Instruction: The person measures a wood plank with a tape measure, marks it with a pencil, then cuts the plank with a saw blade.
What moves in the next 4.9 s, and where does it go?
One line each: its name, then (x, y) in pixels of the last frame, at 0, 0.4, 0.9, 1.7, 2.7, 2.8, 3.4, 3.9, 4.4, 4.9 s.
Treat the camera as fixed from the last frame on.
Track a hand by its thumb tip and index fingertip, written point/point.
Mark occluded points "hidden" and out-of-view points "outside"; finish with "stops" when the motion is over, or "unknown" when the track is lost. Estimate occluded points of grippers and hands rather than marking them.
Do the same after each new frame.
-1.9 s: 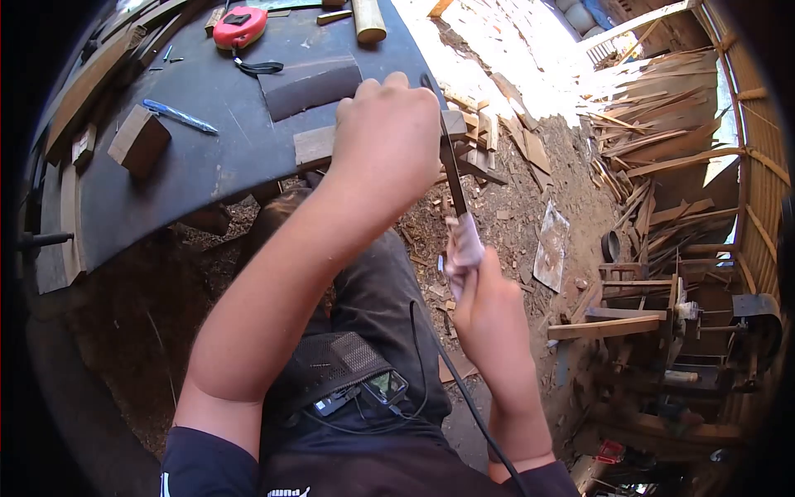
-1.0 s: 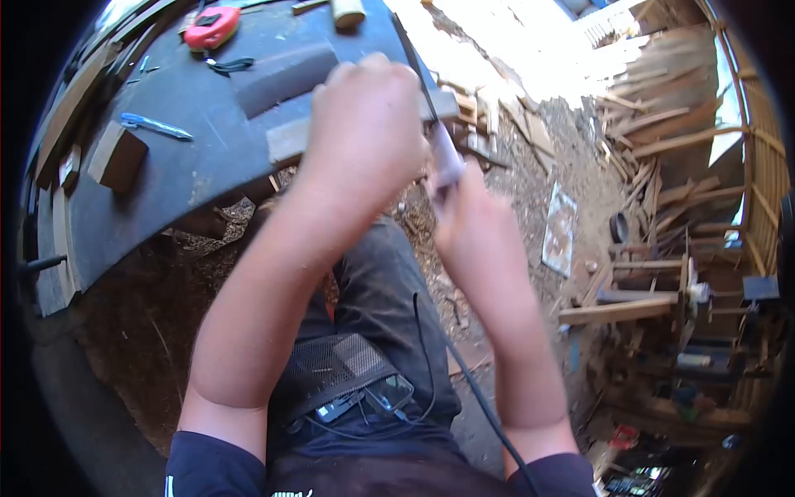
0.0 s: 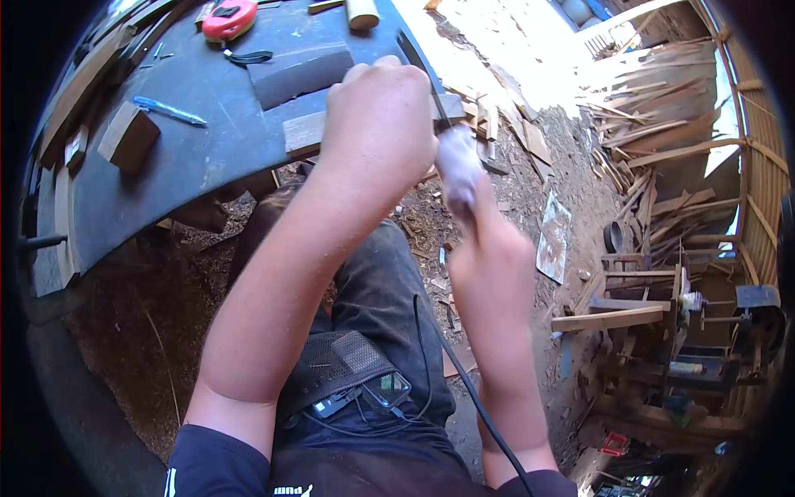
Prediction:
long dark saw blade: (434, 94) (444, 126) (442, 125) (453, 142) (459, 160) (427, 67) (422, 52) (414, 59) (458, 159) (447, 137)
pale pink cloth: (458, 168) (469, 214) (465, 217) (464, 233) (467, 242) (460, 187) (445, 176) (456, 179) (481, 236) (460, 220)
left hand: (409, 118)/(405, 106) (406, 117)/(409, 104) (408, 122)/(407, 110) (416, 118)/(415, 105) (426, 116)/(426, 109) (429, 123)/(426, 111) (432, 132)/(422, 112) (430, 128)/(424, 113) (428, 125)/(427, 113) (421, 125)/(423, 114)
right hand: (472, 223)/(477, 172) (479, 257)/(488, 211) (470, 266)/(485, 208) (468, 266)/(472, 228) (462, 259)/(464, 230) (467, 217)/(464, 190) (450, 185)/(450, 170) (465, 180)/(462, 158) (484, 266)/(482, 248) (487, 279)/(478, 206)

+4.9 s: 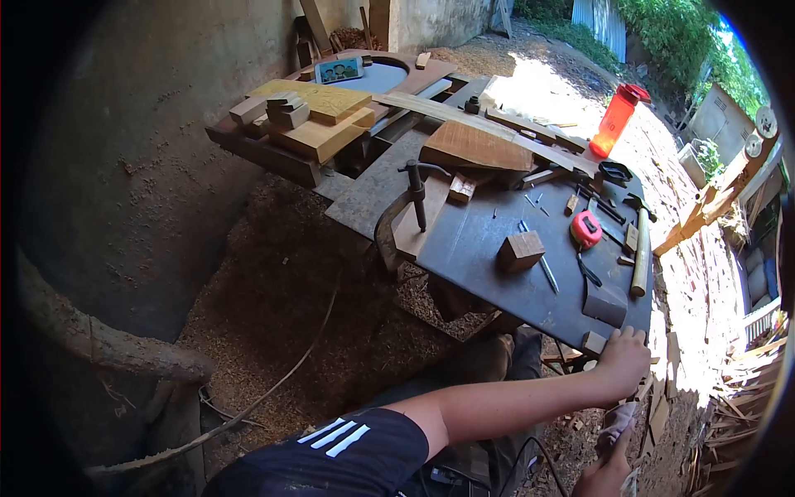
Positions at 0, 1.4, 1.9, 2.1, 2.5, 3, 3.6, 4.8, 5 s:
long dark saw blade: (638, 385) (628, 400) (634, 391) (648, 335) (650, 340) (649, 343) (636, 377) (554, 392) (555, 390)
pale pink cloth: (616, 426) (600, 447) (605, 441) (634, 387) (636, 380) (628, 392) (611, 425) (538, 424) (539, 424)
left hand: (628, 371)/(632, 366) (626, 370)/(628, 363) (625, 373)/(629, 362) (629, 373)/(630, 364) (632, 371)/(633, 363) (631, 371)/(636, 358) (629, 369)/(636, 356) (598, 394)/(622, 373) (561, 318)/(576, 299)
right hand: (605, 460)/(627, 424) (580, 478)/(618, 444) (594, 465)/(622, 431) (615, 430)/(641, 386) (612, 424)/(640, 385) (599, 433)/(634, 396) (586, 468)/(623, 428) (534, 438)/(535, 445) (536, 436)/(534, 444)

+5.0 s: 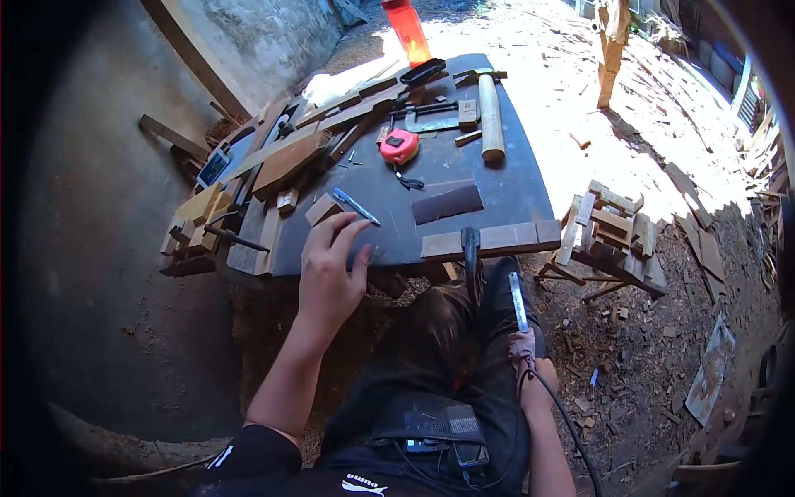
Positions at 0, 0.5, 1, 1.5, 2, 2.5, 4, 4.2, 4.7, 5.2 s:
long dark saw blade: (518, 304) (518, 303) (515, 311) (517, 301) (549, 299) (578, 297) (449, 200) (533, 188) (570, 181) (555, 168)
pale pink cloth: (523, 348) (523, 347) (519, 345) (519, 341) (525, 347) (560, 340) (520, 216) (595, 224) (602, 273) (585, 273)
brown wooden cube block: (323, 211) (361, 227) (320, 207) (305, 212) (309, 212) (306, 219) stops
left hand: (364, 248)/(362, 223) (369, 240)/(354, 200) (326, 214)/(313, 185) (351, 213)/(354, 199) (347, 214)/(351, 209) (344, 212)/(348, 202) (330, 219)/(324, 195) (331, 221)/(323, 195) (304, 261)/(308, 244) (321, 367)/(325, 365)
right hand: (525, 362)/(531, 372) (523, 363)/(529, 371) (519, 357)/(525, 367) (519, 357)/(527, 365) (525, 357)/(530, 361) (557, 349)/(563, 347) (555, 235)/(536, 215) (626, 243)/(611, 222) (606, 289)/(598, 271) (590, 287)/(592, 263)

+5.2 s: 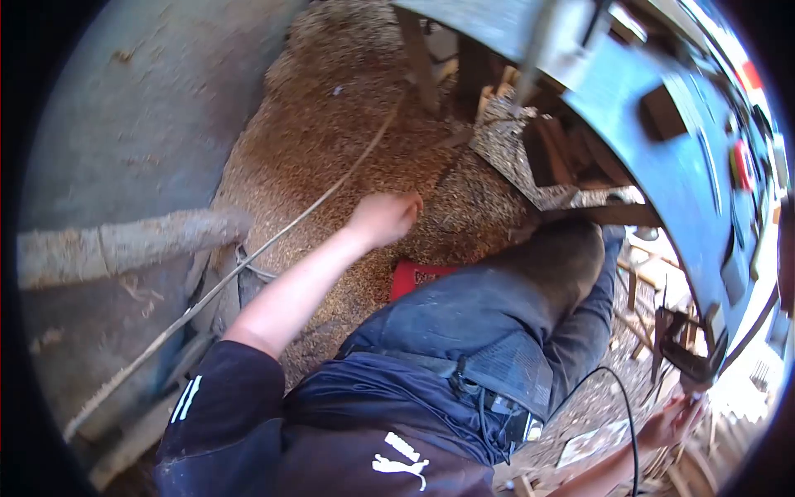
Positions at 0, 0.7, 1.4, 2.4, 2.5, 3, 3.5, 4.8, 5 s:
long dark saw blade: (749, 333) (763, 333) (760, 335) (762, 349) (763, 350) (759, 363) (750, 359) (720, 370) (720, 368)
pale pink cloth: (693, 390) hidden hidden hidden hidden hidden hidden (667, 366) (663, 365)
left hand: (411, 210)/(414, 206) (338, 320)/(337, 318) (392, 295)/(391, 292) (405, 275)/(410, 295) (420, 281)/(420, 297) (423, 287)/(407, 293) (422, 286)/(405, 282) (589, 291)/(601, 240) (589, 291)/(602, 239)
right hand: (687, 401)/(701, 392) (691, 394)/(694, 392) (693, 398)/(690, 390) (687, 391)/(685, 390) (684, 394)/(683, 397) (673, 391)/(688, 395) (689, 376)/(688, 368) (669, 363)/(678, 350) (664, 368)/(674, 353)

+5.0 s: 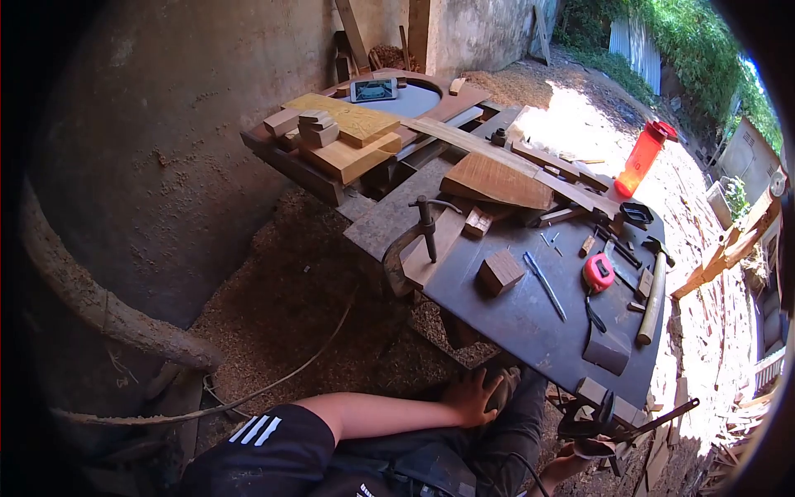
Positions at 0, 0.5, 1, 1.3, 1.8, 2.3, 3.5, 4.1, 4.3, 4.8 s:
long dark saw blade: (658, 421) (658, 416) (591, 447) stops
pale pink cloth: (593, 449) (591, 450) (549, 461) stops
right hand: (592, 450)/(604, 436) (584, 451)/(591, 442) (549, 459)/(555, 449) (547, 457)/(552, 447) (545, 456)/(549, 447) (545, 456)/(548, 447) (546, 454)/(547, 447) (539, 457)/(542, 449) stops

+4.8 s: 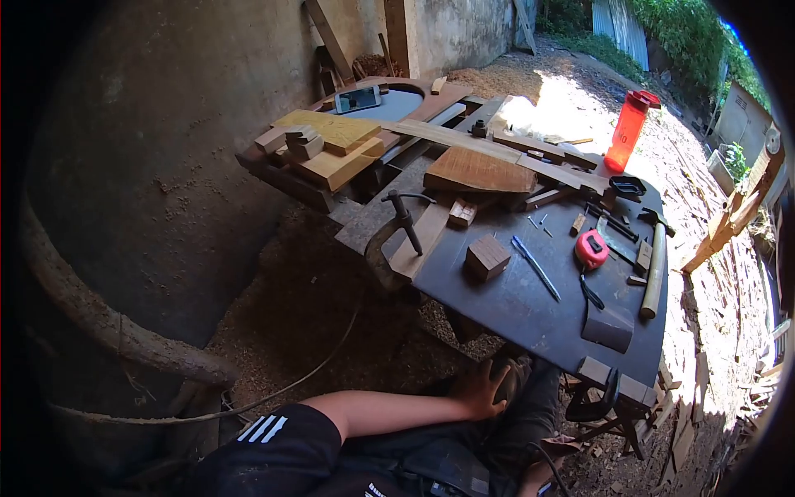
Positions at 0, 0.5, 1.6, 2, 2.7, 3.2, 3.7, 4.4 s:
long dark saw blade: (604, 429) (602, 429) (666, 464) (609, 407) (663, 404) (606, 432) (544, 433) (540, 458)
pale pink cloth: (562, 446) (560, 444) outside outside (549, 429) (522, 375) (513, 350) (506, 362)
left hand: (502, 402)/(506, 362) (502, 402)/(505, 362) (511, 400)/(517, 379) outside/(591, 477) (527, 407)/(559, 395) (512, 388)/(539, 349) (509, 346)/(511, 331) (530, 409)/(540, 392)
right hand: (555, 444)/(561, 438) (558, 443)/(559, 436) outside outside outside outside outside outside/(548, 492)

